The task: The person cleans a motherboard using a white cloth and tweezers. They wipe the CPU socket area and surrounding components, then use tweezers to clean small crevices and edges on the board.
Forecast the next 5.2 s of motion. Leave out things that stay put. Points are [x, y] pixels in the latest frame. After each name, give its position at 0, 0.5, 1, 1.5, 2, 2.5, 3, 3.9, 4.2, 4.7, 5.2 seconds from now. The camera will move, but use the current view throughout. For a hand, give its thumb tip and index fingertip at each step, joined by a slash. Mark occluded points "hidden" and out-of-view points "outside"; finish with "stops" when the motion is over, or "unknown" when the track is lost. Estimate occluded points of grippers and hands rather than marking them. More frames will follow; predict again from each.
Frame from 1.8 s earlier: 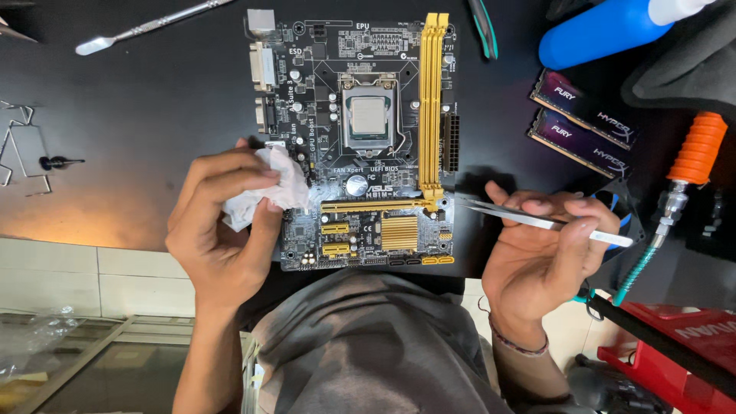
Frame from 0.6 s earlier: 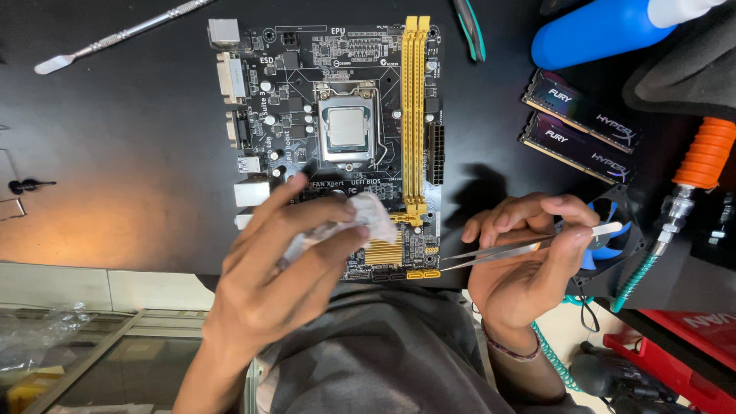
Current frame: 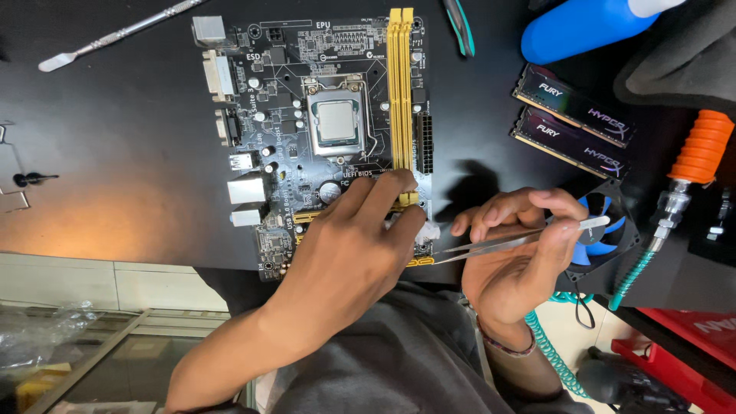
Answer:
crumpled white cloth: [423, 232] [370, 226] [418, 234] [400, 225] [423, 221] [429, 211] [449, 196] [374, 104] [395, 117] [415, 140] [409, 135]
long thin metal tweezers: [520, 240] [522, 242] [523, 242] [528, 243] [530, 243] [539, 225] [541, 227] [548, 143] [541, 155] [546, 178] [501, 191]
left hand: [393, 219]/[399, 226] [385, 234]/[366, 236] [408, 227]/[388, 238] [412, 219]/[403, 221] [411, 220]/[416, 231] [411, 237]/[418, 222] [422, 188]/[414, 212] [361, 120]/[371, 101] [398, 135]/[391, 112] [387, 154]/[408, 138] [383, 149]/[398, 125]
right hand: [573, 227]/[538, 199] [574, 230]/[540, 202] [578, 230]/[540, 201] [583, 233]/[548, 200] [587, 234]/[554, 196] [598, 210]/[559, 178] [597, 215]/[561, 184] [635, 148]/[556, 135] [616, 173]/[537, 157] [624, 205]/[541, 177] [568, 225]/[499, 194]

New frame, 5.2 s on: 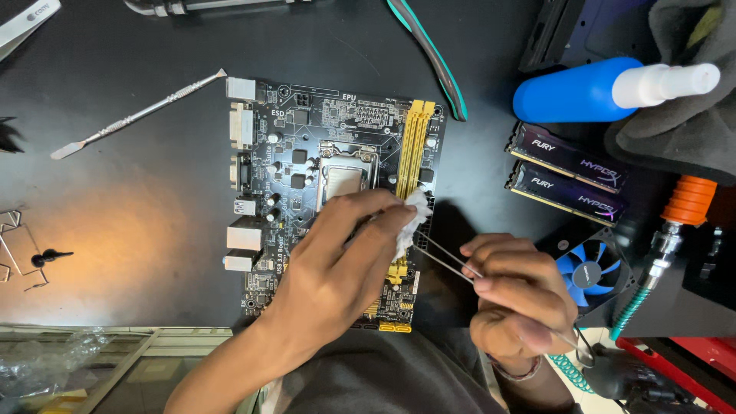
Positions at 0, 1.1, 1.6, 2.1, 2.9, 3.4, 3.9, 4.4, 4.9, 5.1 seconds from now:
crumpled white cloth: [413, 221] [419, 225] [419, 208] [411, 238] [427, 266] [407, 281] [406, 289] [412, 292] [414, 331] [334, 358]
long thin metal tweezers: [489, 287] [472, 306] [455, 291] [479, 284] [511, 295] [501, 317] [498, 320] [490, 323] [522, 339] [503, 342]
black and yellow motherboard: [331, 209] [331, 209] [331, 209] [328, 208] [344, 200] [329, 205] [324, 213] [319, 218] [324, 235] [316, 238]
left hand: [386, 228]/[404, 211] [408, 234]/[411, 227] [400, 232]/[420, 211] [402, 254]/[412, 233] [395, 286]/[422, 250] [379, 274]/[402, 266] [397, 273]/[398, 268] [390, 266]/[404, 261] [396, 302]/[401, 295] [315, 337]/[328, 312]
right hand: [544, 343]/[487, 285] [480, 352]/[459, 287] [445, 323]/[440, 271] [488, 294]/[456, 272] [523, 308]/[511, 295] [508, 332]/[498, 322] [528, 362]/[528, 343] [513, 343]/[502, 326] [574, 392]/[544, 342] [572, 408]/[533, 340]

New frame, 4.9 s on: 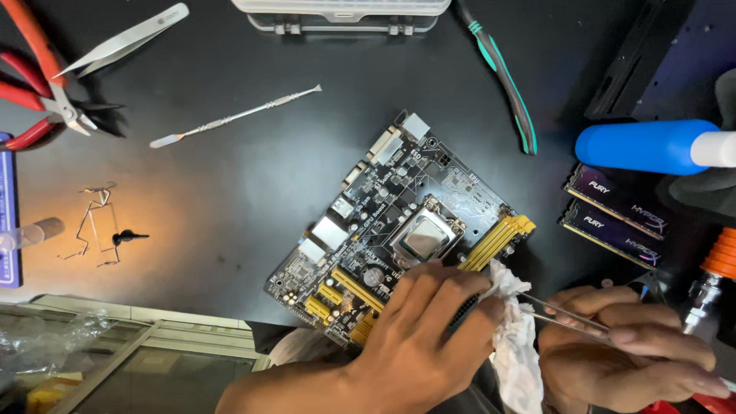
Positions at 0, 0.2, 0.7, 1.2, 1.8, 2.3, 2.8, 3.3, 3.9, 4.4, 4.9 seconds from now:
crumpled white cloth: [514, 336] [442, 367] [314, 320] [281, 263] [313, 268] [329, 261] [349, 204] [382, 180] [454, 227] [358, 249] [256, 302]
long thin metal tweezers: [615, 337] [594, 346] [451, 310] [452, 287] [445, 277] [445, 279] [445, 280] [453, 285] [489, 298] [544, 290] [334, 375]
black and yellow motherboard: [398, 251] [394, 253] [411, 264] stops
left hand: [492, 308]/[492, 302] [423, 348]/[425, 323] [321, 312]/[297, 286] [278, 269]/[275, 249] [290, 266]/[303, 250] [315, 266]/[320, 249] [311, 202]/[331, 191] [332, 187]/[345, 203] [382, 236]/[408, 230] [319, 249]/[356, 247] [249, 317]/[236, 292]
right hand: [690, 384]/[636, 338] [690, 400]/[628, 336] [460, 303]/[446, 290] [467, 284]/[453, 274] [466, 281]/[450, 272] [465, 282]/[447, 273] [463, 285]/[441, 276] [463, 290]/[442, 278] [501, 300]/[476, 280] [577, 300]/[555, 278] [363, 362]/[395, 378]

